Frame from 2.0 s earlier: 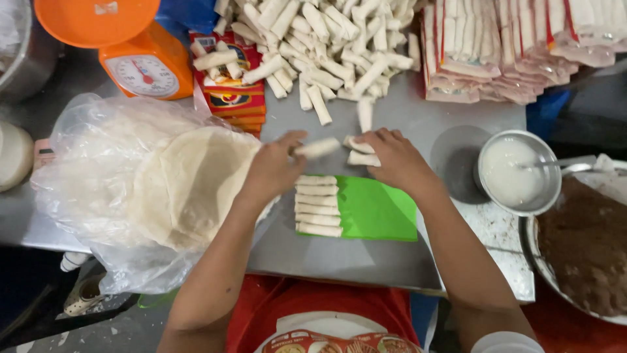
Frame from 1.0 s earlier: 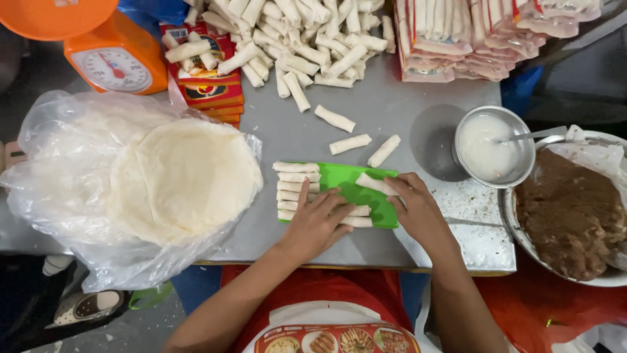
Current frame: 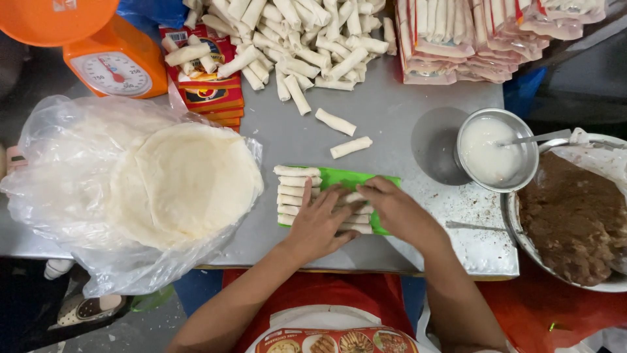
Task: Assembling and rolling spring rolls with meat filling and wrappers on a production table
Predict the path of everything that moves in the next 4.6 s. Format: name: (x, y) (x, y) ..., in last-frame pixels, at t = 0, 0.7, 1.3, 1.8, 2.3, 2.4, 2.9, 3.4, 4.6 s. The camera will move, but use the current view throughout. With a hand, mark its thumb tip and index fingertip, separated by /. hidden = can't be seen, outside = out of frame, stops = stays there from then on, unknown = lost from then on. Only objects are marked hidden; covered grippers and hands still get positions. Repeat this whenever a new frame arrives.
green plastic sheet: (343, 182) (343, 182) (343, 182) (342, 201) (349, 201) (349, 201) (349, 201) (349, 201) (377, 195)
printed plastic packaging pouch: hidden hidden hidden hidden (208, 86) (207, 79) (208, 84) (328, 223) (267, 182)
spring roll: (351, 147) (361, 189) (351, 189) (351, 189) (351, 189) (351, 189) (351, 189) hidden hidden
spring roll: (336, 122) (336, 122) (362, 176) (352, 179) (352, 179) (352, 179) (352, 179) hidden hidden
row of spring rolls: (297, 194) (297, 194) (297, 194) (305, 200) (307, 194) (307, 194) (307, 194) (307, 194) (338, 203)
left hand: (357, 235)/(360, 203) (360, 234)/(356, 196) (365, 238)/(359, 188) (297, 187)/(287, 150) (235, 107)/(238, 109) (220, 104)/(224, 99) (213, 83)/(207, 80) (316, 215)/(307, 203) (303, 181)/(309, 175)
right hand: (370, 199)/(355, 193) (376, 189)/(364, 187) (373, 179)/(367, 173) (374, 195)/(378, 168) (400, 195)/(408, 167) (399, 196)/(407, 169) (390, 201)/(410, 169) (344, 226)/(360, 235) (359, 227)/(373, 191)

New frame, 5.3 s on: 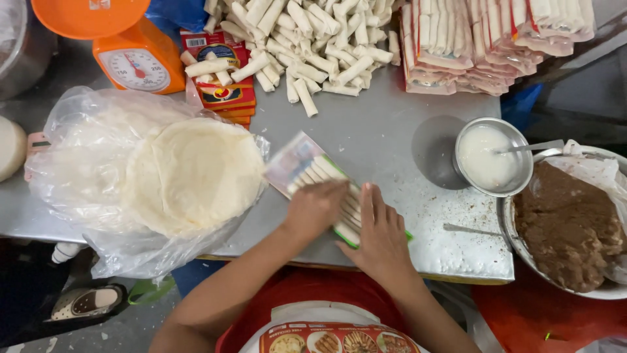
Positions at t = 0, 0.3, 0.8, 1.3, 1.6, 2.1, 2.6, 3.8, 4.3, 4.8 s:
green plastic sheet: (361, 218) (360, 214) (373, 199) (473, 97) (329, 166) (329, 166) (329, 166) (329, 166) (337, 147) (279, 120)
printed plastic packaging pouch: (315, 184) (312, 170) (362, 225) (353, 219) (344, 216) (234, 100) outside (88, 11) stops
round spring roll wrapper: hidden hidden hidden hidden hidden hidden (194, 179) (202, 177) (215, 165) (344, 187)
row of spring rolls: (318, 178) (305, 162) (361, 222) (350, 218) (342, 210) (233, 102) outside (88, 11) stops
left hand: (342, 201)/(345, 200) (352, 188)/(356, 181) (366, 244)/(364, 227) (359, 229)/(365, 202) (346, 217)/(355, 202) (183, 77)/(191, 71) outside (156, 145)/(147, 135) (187, 161)/(182, 154) (327, 192)/(324, 170)
right hand: (342, 241)/(367, 183) (346, 232)/(389, 180) (385, 208)/(374, 199) (510, 175)/(498, 188) (381, 214)/(404, 190) (372, 232)/(388, 213) (372, 233)/(385, 216) (375, 232)/(391, 215) (382, 176)/(388, 182) (338, 208)/(350, 187)

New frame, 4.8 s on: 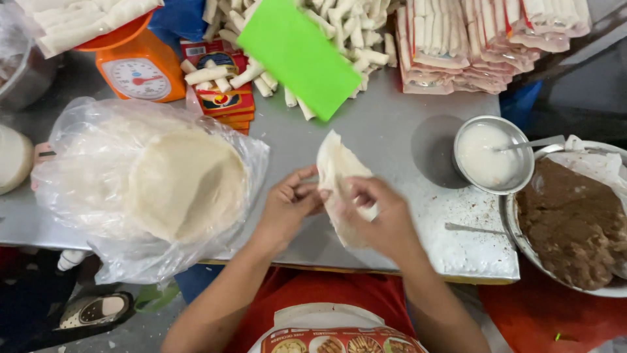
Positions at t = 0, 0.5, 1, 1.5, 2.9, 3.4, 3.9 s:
round spring roll wrapper: (343, 186) (343, 209) (340, 236) (360, 246) (355, 211) (360, 207) (357, 212)
left hand: (327, 192)/(323, 170) (323, 211)/(315, 191) (330, 207)/(327, 201) (315, 238)/(304, 191) (346, 258)/(346, 242) (343, 260)/(344, 252) (344, 258)/(346, 247)
right hand: (337, 207)/(349, 187) (361, 209)/(357, 205) (344, 216)/(349, 200) (358, 236)/(354, 226) (351, 207)/(364, 172) (328, 205)/(334, 174) (453, 222)/(456, 210)

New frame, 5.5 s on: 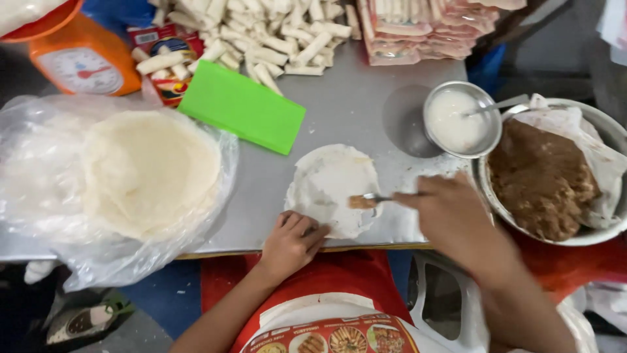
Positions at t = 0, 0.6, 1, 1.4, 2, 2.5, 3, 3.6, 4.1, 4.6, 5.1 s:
round spring roll wrapper: (333, 191) (333, 191) (333, 191) (333, 191) (333, 191) (333, 191) (332, 188) (339, 183) (344, 173) (332, 172) (339, 170)
metal fork: (392, 198) (357, 198) (531, 178) (515, 178) (360, 199) (361, 197) (360, 194) (387, 226) (443, 193) (444, 198) (444, 198)
portion of meat filling: (361, 202) (328, 204) (328, 206) (328, 206) (330, 205) (330, 205) (331, 205) (344, 201) hidden hidden hidden
left hand: (324, 235)/(326, 228) (322, 235)/(321, 234) (323, 235)/(326, 230) (324, 235)/(326, 231) (324, 238)/(323, 234) (324, 237)/(319, 237) (316, 226)/(322, 224) (332, 201)/(332, 201) (331, 177)/(319, 158) (326, 201)/(337, 180) (328, 192)/(327, 184)
right hand: (430, 207)/(398, 197) (392, 197)/(367, 195) (543, 177)/(544, 186) (545, 177)/(521, 170) (392, 203)/(369, 203) (396, 199)/(369, 200) (391, 219)/(372, 203) (427, 257)/(410, 231) (457, 184)/(450, 177) (339, 204)/(336, 193) (368, 207)/(358, 191)

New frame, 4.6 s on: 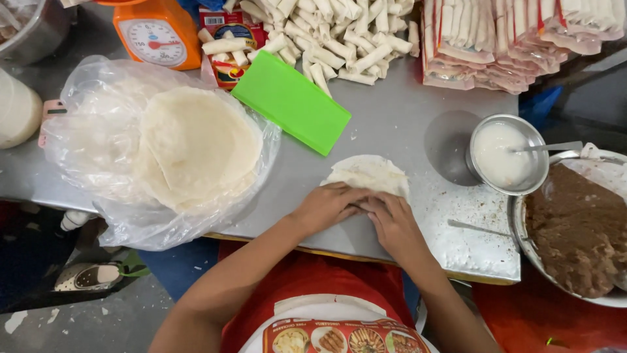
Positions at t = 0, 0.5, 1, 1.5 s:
round spring roll wrapper: (366, 180) (373, 180) (374, 182) (359, 193)
left hand: (357, 208)/(372, 189) (361, 199)/(361, 191) (346, 183)/(346, 181) (331, 213)/(344, 199)
right hand: (370, 213)/(368, 202) (397, 222)/(389, 204) (416, 207)/(401, 199) (370, 228)/(361, 207)

